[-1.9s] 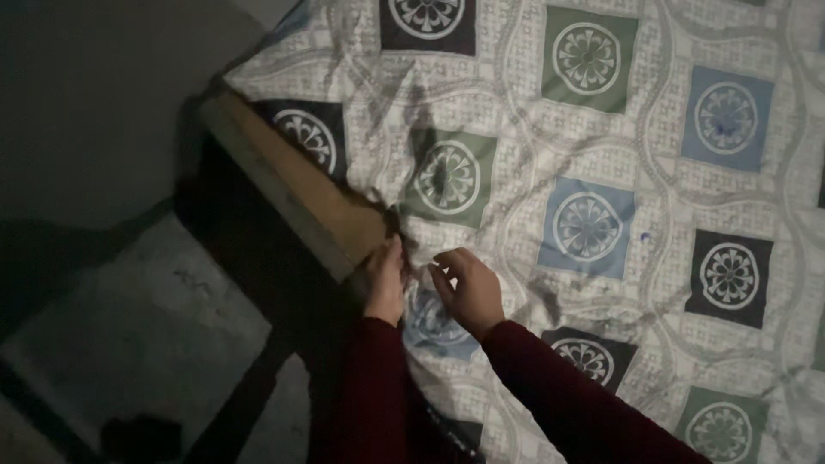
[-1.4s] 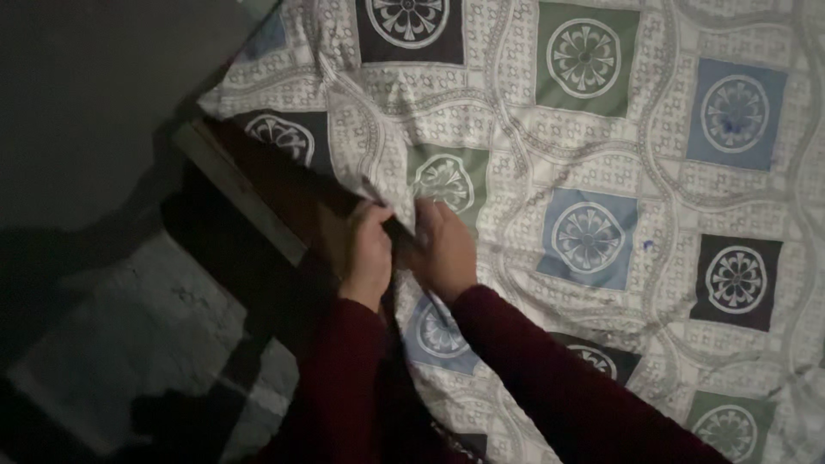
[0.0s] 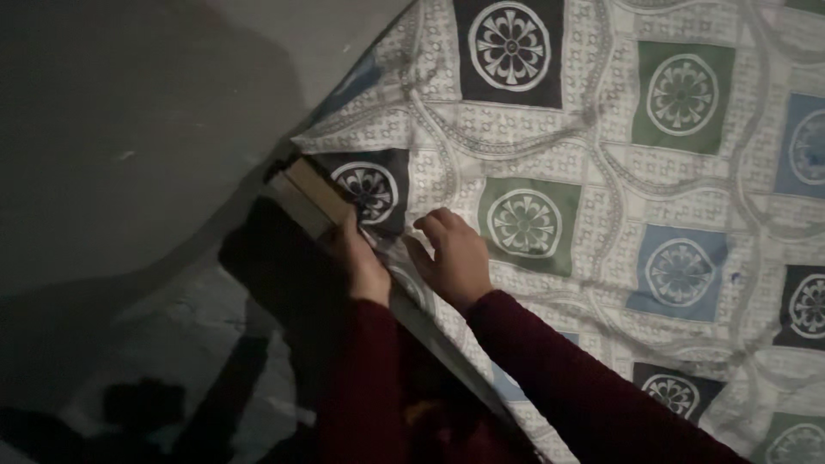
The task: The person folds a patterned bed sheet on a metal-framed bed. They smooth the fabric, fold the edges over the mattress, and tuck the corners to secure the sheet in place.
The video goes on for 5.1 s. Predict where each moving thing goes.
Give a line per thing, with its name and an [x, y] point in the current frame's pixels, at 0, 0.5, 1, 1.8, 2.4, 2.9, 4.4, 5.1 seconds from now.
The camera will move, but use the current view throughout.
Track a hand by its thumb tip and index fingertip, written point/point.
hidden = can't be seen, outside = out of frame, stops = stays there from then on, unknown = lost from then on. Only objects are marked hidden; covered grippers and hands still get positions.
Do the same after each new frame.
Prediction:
patterned bed sheet: [612, 213] [585, 203] [600, 187] [621, 144] [605, 156] [590, 169] [609, 153] [585, 165]
left hand: [351, 213]/[357, 202] [374, 161]/[376, 150] [381, 148]/[385, 134] [346, 120]/[335, 105] [375, 156]/[366, 140] [333, 177]/[331, 172] [276, 195]/[274, 196] [279, 194]/[280, 196]
right hand: [411, 241]/[419, 230] [391, 178]/[397, 153] [397, 144]/[391, 151] [393, 150]/[409, 107] [387, 127]/[396, 134] [358, 159]/[370, 126] [346, 265]/[339, 245] [337, 265]/[332, 248]

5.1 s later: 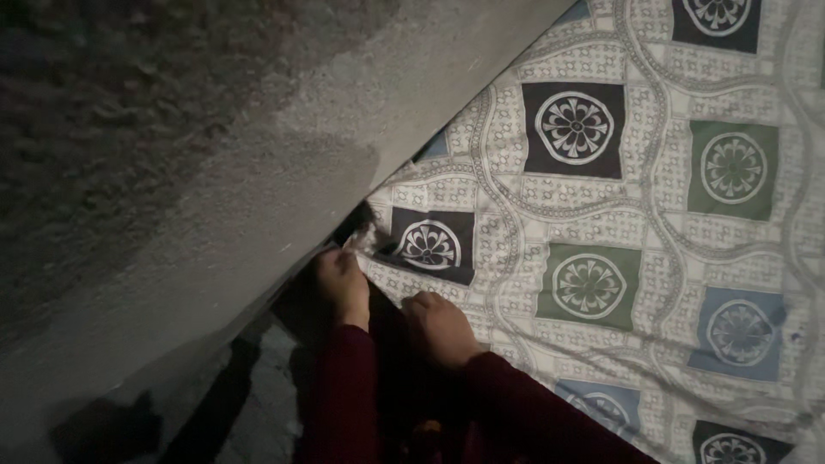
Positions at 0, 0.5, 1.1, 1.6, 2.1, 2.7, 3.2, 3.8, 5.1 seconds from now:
left hand: [348, 251]/[348, 252] [376, 231]/[374, 231] [323, 259]/[323, 259] [354, 232]/[354, 237] [330, 244]/[330, 248] [310, 262]/[312, 257] [339, 257]/[338, 257] [322, 258]/[326, 263] [357, 224]/[359, 234]
right hand: [411, 323]/[406, 306] [412, 336]/[405, 317] [412, 334]/[406, 319] [416, 346]/[403, 326] [418, 343]/[400, 323] [413, 347]/[397, 328] [426, 260]/[424, 245] [371, 246]/[378, 210] [374, 223]/[393, 214]

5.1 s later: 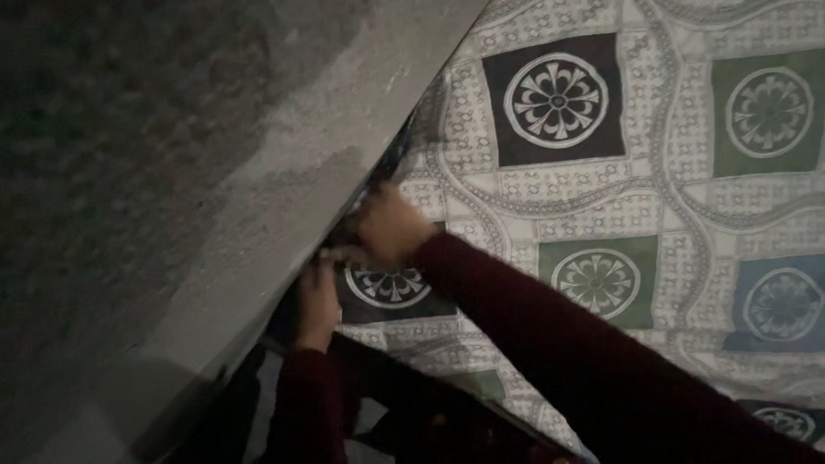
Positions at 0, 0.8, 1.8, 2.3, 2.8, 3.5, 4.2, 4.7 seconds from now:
patterned bed sheet: [651, 219] [659, 216] [627, 227] [642, 232] [638, 234] [637, 239] [617, 243] [647, 221]
left hand: [325, 253]/[333, 257] [312, 311]/[321, 309] [341, 274]/[331, 269] [344, 283]/[333, 276] [380, 315]/[364, 298] [368, 339]/[369, 317] [316, 315]/[327, 312] [350, 297]/[335, 265]
right hand: [336, 259]/[361, 237] [435, 329]/[425, 293] [438, 132]/[426, 103] [461, 178]/[424, 99] [531, 163]/[457, 128] [527, 139]/[492, 126] [458, 153]/[424, 79] [384, 216]/[404, 162]

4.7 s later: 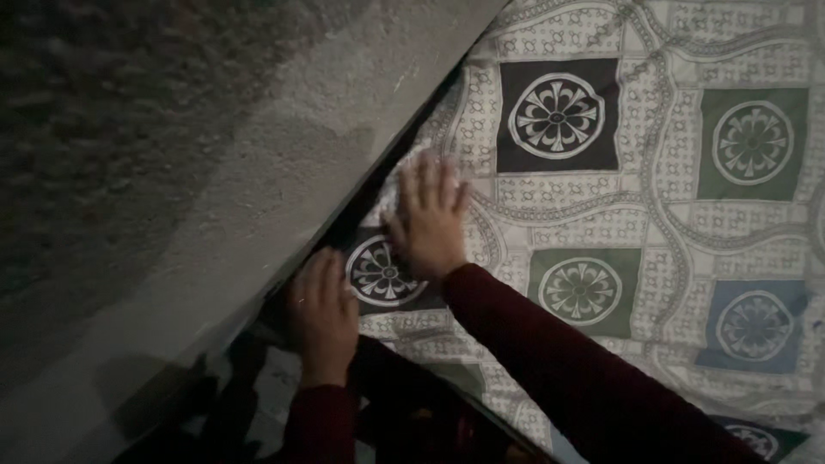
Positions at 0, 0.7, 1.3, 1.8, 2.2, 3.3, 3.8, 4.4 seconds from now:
patterned bed sheet: [632, 232] [636, 229] [637, 235] [645, 259] [638, 268] [647, 281] [670, 261] [659, 257]
left hand: [346, 283]/[333, 252] [323, 294]/[303, 291] [314, 290]/[317, 294] [363, 310]/[347, 291] [336, 301]/[337, 312] [483, 316]/[470, 270] [451, 314]/[435, 270] [453, 286]/[427, 247]
right hand: [385, 209]/[407, 159] [431, 266]/[451, 218] [474, 373]/[478, 333] [534, 434]/[530, 416] [510, 445]/[505, 432] [498, 323]/[517, 274] [523, 352]/[506, 306] [490, 335]/[478, 277]

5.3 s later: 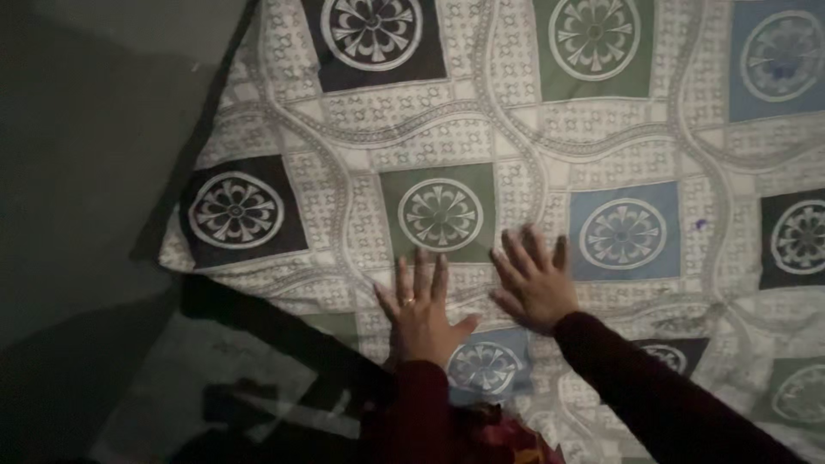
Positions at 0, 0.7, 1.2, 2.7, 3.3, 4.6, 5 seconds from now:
patterned bed sheet: [528, 193] [521, 213] [524, 206] [567, 245] [586, 265] [601, 294] [605, 294]
left hand: [478, 319]/[438, 252] [464, 340]/[425, 263] [463, 346]/[427, 264] [536, 364]/[506, 332] [531, 395]/[488, 370] [462, 407]/[460, 402] [429, 386]/[423, 380]
right hand: [494, 293]/[496, 246] [481, 316]/[481, 265] [495, 346]/[474, 296] [654, 333]/[656, 271] [607, 394]/[589, 355] [582, 458]/[557, 418] [583, 459]/[557, 418]

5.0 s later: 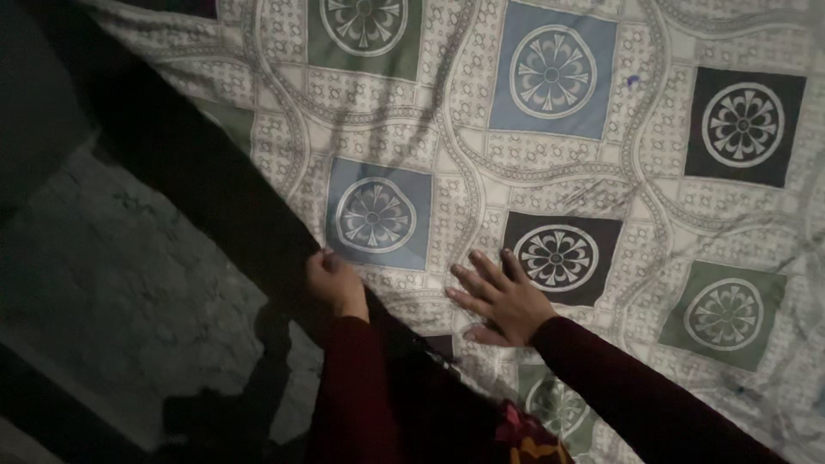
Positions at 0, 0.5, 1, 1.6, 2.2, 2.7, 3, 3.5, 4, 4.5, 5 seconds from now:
patterned bed sheet: [528, 168] [534, 176] [560, 194] [592, 241] [645, 263] [651, 287] [643, 293] [645, 322] [639, 316] [661, 338] [668, 332]
left hand: [328, 250]/[325, 246] [449, 244]/[409, 197] [395, 272]/[338, 254] [564, 352]/[547, 300] [516, 398]/[507, 356] [611, 388]/[589, 346] [567, 436]/[552, 391] [500, 392]/[477, 373] [456, 352]/[467, 362] [482, 381]/[450, 368] [573, 403]/[550, 365]
right hand: [467, 338]/[448, 287] [465, 337]/[448, 287] [467, 368]/[441, 325] [610, 297]/[620, 247] [566, 454]/[537, 396] [629, 355]/[634, 309] [585, 450]/[578, 402] outside/[530, 456] [530, 456]/[514, 421] [600, 406]/[639, 345] [598, 411]/[632, 347]

